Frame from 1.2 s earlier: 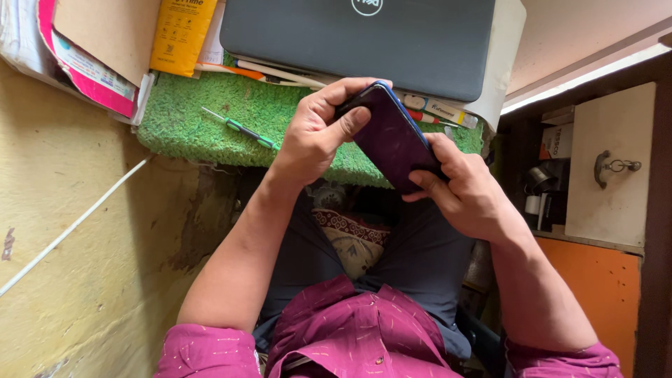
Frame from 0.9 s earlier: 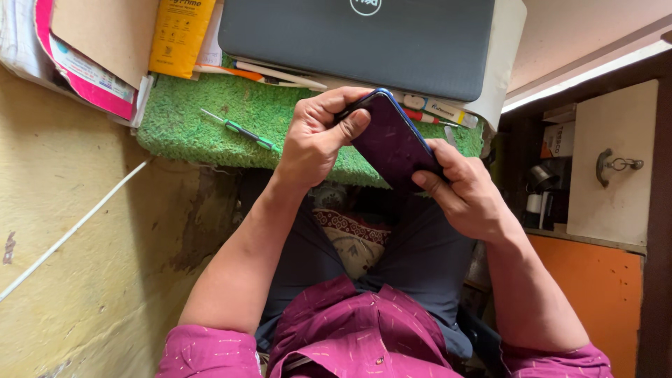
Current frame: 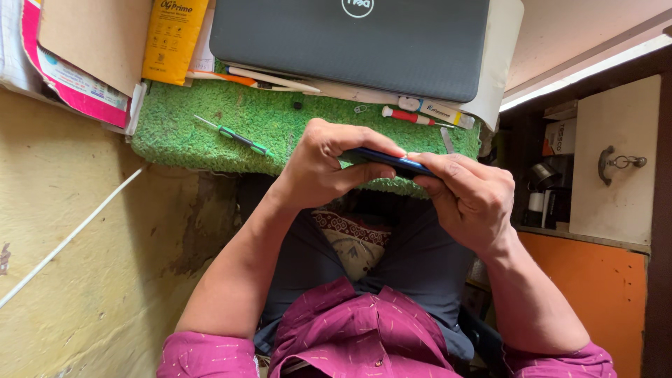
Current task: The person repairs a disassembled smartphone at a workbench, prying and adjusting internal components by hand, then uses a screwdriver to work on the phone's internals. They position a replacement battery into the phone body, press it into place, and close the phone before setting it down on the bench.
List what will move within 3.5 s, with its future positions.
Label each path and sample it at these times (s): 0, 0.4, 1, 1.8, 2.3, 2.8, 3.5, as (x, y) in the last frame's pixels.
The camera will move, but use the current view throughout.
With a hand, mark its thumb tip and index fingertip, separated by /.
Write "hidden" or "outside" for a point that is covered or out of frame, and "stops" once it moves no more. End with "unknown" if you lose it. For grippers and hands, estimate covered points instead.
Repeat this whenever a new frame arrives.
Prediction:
blue smartphone: (393, 162) (405, 151) (400, 147) (422, 167) (421, 172) (409, 133) (404, 144)
left hand: (392, 174)/(397, 153) (382, 157)/(384, 135) (368, 166)/(381, 118) (406, 183)/(408, 153) (413, 190)/(407, 171) (378, 123)/(379, 79) (387, 147)/(394, 120)
right hand: (421, 172)/(419, 153) (439, 162)/(440, 141) (453, 164)/(446, 155) (447, 175)/(459, 160) (436, 185)/(448, 168) (419, 175)/(417, 167) (409, 172)/(423, 137)

